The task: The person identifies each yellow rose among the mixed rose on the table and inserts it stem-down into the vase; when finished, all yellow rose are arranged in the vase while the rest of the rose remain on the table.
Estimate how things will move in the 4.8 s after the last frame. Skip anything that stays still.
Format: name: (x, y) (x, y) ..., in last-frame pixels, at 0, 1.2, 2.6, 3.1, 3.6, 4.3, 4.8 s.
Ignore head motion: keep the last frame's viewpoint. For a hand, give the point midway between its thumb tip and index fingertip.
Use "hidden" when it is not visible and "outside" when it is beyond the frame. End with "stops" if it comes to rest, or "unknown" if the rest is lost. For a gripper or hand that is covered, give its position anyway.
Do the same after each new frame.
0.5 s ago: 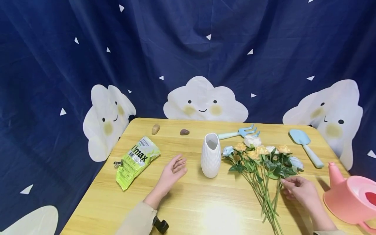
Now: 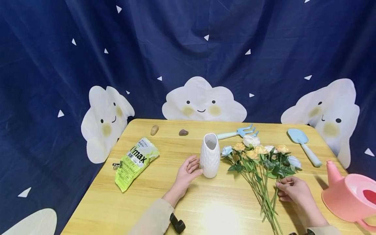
yellow rose: (279, 170) (282, 170) (254, 126) (234, 93) (219, 92) (208, 99) (205, 105)
right hand: (279, 185) (282, 185) (251, 147) (229, 118) (215, 116) (210, 122) (208, 127)

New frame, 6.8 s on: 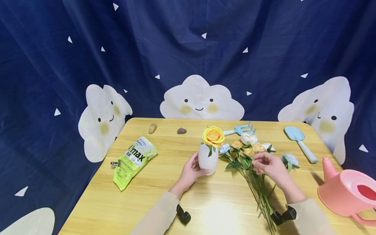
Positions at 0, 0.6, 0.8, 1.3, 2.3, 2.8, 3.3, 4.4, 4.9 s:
yellow rose: (242, 159) (242, 159) (242, 160) (241, 158) (250, 120) (263, 88) (245, 86) (210, 108) (208, 118)
right hand: (253, 161) (244, 165) (244, 166) (244, 165) (248, 125) (255, 96) (238, 96) (210, 119) (214, 127)

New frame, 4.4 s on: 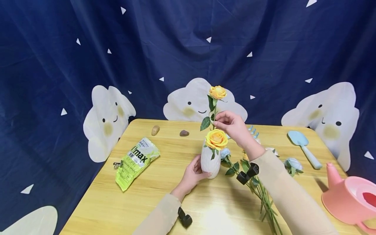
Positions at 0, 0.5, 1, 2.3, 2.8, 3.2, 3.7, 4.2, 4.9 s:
yellow rose: (214, 111) (212, 121) stops
yellow rose: (267, 162) (267, 162) (267, 162) (267, 162) (267, 162) (267, 169) (272, 167) (268, 148) (261, 104)
right hand: (214, 122) (217, 130) (233, 137) (266, 171) (265, 177) (264, 179) (268, 171) (265, 150) (256, 112)

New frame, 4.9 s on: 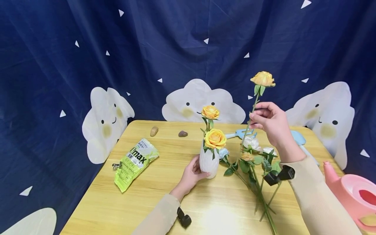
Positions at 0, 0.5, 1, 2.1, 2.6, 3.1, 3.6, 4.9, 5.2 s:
yellow rose: (256, 103) (267, 83) (246, 95) (225, 120) (221, 128) stops
right hand: (252, 112) (257, 92) (237, 106) (221, 132) (234, 141) (251, 148) (258, 163) (254, 176) (251, 176)

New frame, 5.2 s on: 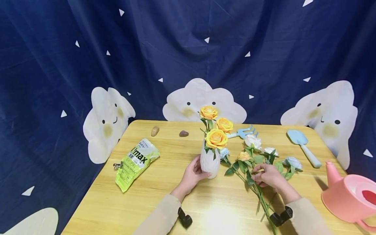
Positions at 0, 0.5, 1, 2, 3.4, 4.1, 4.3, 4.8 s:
yellow rose: (251, 170) (252, 168) (253, 158) (278, 110) (255, 112) (247, 114) (248, 117) (240, 123)
right hand: (253, 176) (252, 169) (253, 160) (276, 113) (249, 119) (241, 121) (239, 126) (233, 135)

